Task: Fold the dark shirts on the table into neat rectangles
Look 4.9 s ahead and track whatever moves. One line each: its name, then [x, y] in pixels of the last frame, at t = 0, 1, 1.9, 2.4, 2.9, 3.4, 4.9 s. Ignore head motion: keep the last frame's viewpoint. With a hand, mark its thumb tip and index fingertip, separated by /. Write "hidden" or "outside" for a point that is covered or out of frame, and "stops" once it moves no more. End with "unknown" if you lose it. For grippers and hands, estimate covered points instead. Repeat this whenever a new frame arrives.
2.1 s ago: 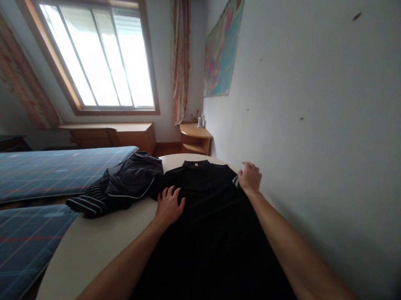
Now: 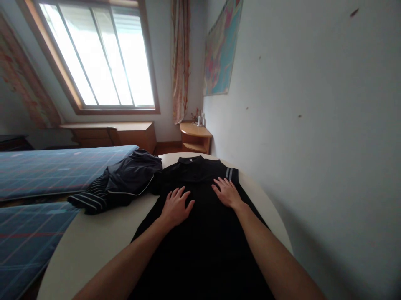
black polo shirt with striped cuffs: [202, 212] [200, 210] [199, 213] [200, 212] [199, 204] [200, 207] [202, 213]
left hand: [191, 199]/[189, 191] [157, 152]/[159, 152] [187, 193]/[185, 183] [191, 194]/[190, 182] [192, 192]/[191, 180] [195, 194]/[194, 184] [196, 195]/[192, 183]
right hand: [212, 185]/[214, 180] [217, 185]/[217, 180] [208, 194]/[213, 182] [204, 183]/[210, 177] [191, 172]/[196, 167] [200, 173]/[202, 173] [229, 179]/[234, 172]

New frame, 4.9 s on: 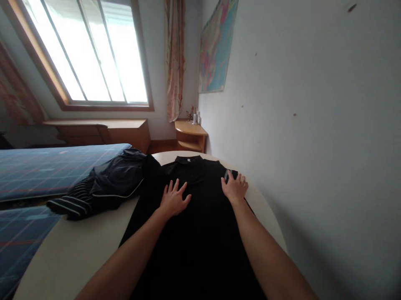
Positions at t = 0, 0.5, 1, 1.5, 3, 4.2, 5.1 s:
black polo shirt with striped cuffs: [196, 213] [196, 214] [197, 214] [197, 214] [196, 213] [195, 205] [196, 209]
right hand: [224, 178]/[229, 171] [227, 179]/[222, 174] [224, 177]/[231, 171] [223, 183]/[212, 176] [210, 174]/[213, 176] [203, 169]/[208, 165] [207, 179]/[206, 174]

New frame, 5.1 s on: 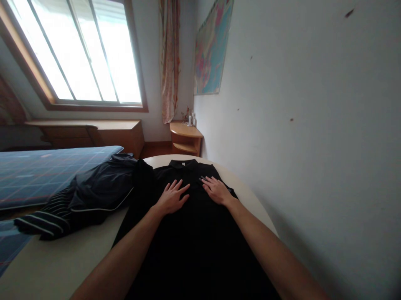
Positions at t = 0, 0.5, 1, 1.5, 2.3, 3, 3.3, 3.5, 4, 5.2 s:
black polo shirt with striped cuffs: [191, 219] [191, 221] [192, 223] [191, 224] [187, 224] [186, 225] [186, 222] [186, 222] [186, 228] [177, 231]
right hand: [203, 185]/[201, 180] [223, 180]/[225, 181] [226, 185]/[229, 188] [215, 181]/[218, 181] [199, 191]/[200, 191] [192, 201]/[193, 195] [192, 200]/[191, 188] [195, 199]/[194, 186] [205, 222]/[208, 215] [206, 211]/[202, 209]

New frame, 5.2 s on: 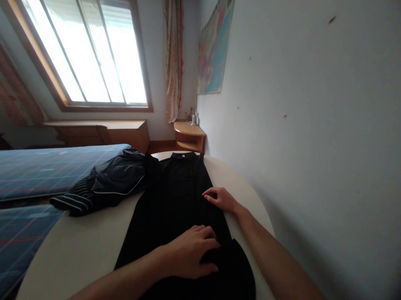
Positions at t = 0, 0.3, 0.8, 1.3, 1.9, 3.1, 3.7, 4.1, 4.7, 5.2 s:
black polo shirt with striped cuffs: [180, 212] [181, 213] [180, 214] [181, 214] [181, 214] [181, 210] [184, 209] [183, 204] stops
left hand: [216, 276]/[222, 252] [222, 275]/[225, 267] outside/[240, 269] outside/[254, 294] [220, 297]/[240, 283] [201, 253]/[215, 230] [201, 195]/[205, 184] [199, 195]/[202, 183] [198, 194]/[200, 181] [199, 194]/[199, 179]
right hand: [205, 197]/[202, 196] [205, 198]/[203, 197] [205, 197]/[202, 197] [205, 200]/[201, 198] [201, 195]/[198, 195] [194, 187]/[193, 180] [209, 165]/[206, 163] [210, 160]/[208, 158] [205, 156]/[203, 158] [198, 164]/[200, 162]

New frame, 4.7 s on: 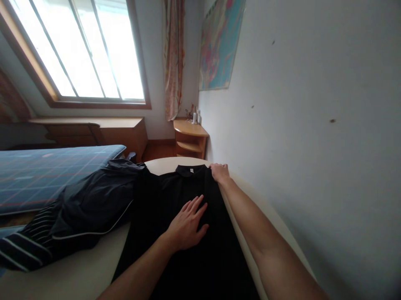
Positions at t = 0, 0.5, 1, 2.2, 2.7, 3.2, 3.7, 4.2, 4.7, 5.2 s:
black polo shirt with striped cuffs: [184, 230] [185, 233] [185, 242] [193, 243] [212, 239] [205, 242] [205, 241] [206, 234] [206, 229] [207, 230]
left hand: [206, 227]/[208, 205] [207, 226]/[206, 202] [199, 219]/[199, 199] [201, 215]/[194, 196] [219, 214]/[211, 196] [191, 216]/[185, 200] [176, 205]/[168, 192] [163, 188]/[164, 184] [159, 185]/[161, 182] [160, 182]/[162, 178]
right hand: [211, 167]/[209, 168] [203, 178]/[205, 174] [198, 193]/[205, 185] [205, 192]/[213, 184] [222, 191]/[229, 183] [219, 189]/[225, 181] [211, 193]/[219, 186] [197, 188]/[202, 177] [194, 186]/[203, 177] [197, 185]/[200, 179]

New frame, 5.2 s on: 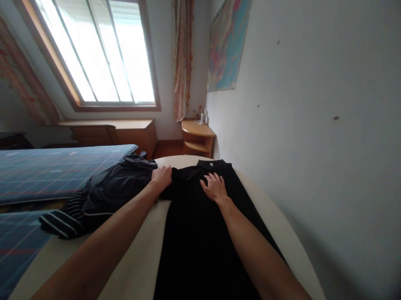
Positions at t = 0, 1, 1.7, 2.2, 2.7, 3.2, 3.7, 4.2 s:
left hand: [168, 175]/[170, 173] [172, 205]/[177, 192] [175, 201]/[176, 202] [174, 200]/[176, 200] [171, 202]/[175, 200] [173, 199]/[171, 200] [174, 197]/[173, 199] [183, 205]/[186, 202]
right hand: [201, 180]/[205, 175] [198, 185]/[201, 188] [194, 184]/[192, 179] [183, 178]/[183, 171] [186, 172]/[182, 167] [177, 183]/[182, 174] [176, 185]/[182, 175] [185, 182]/[184, 172]

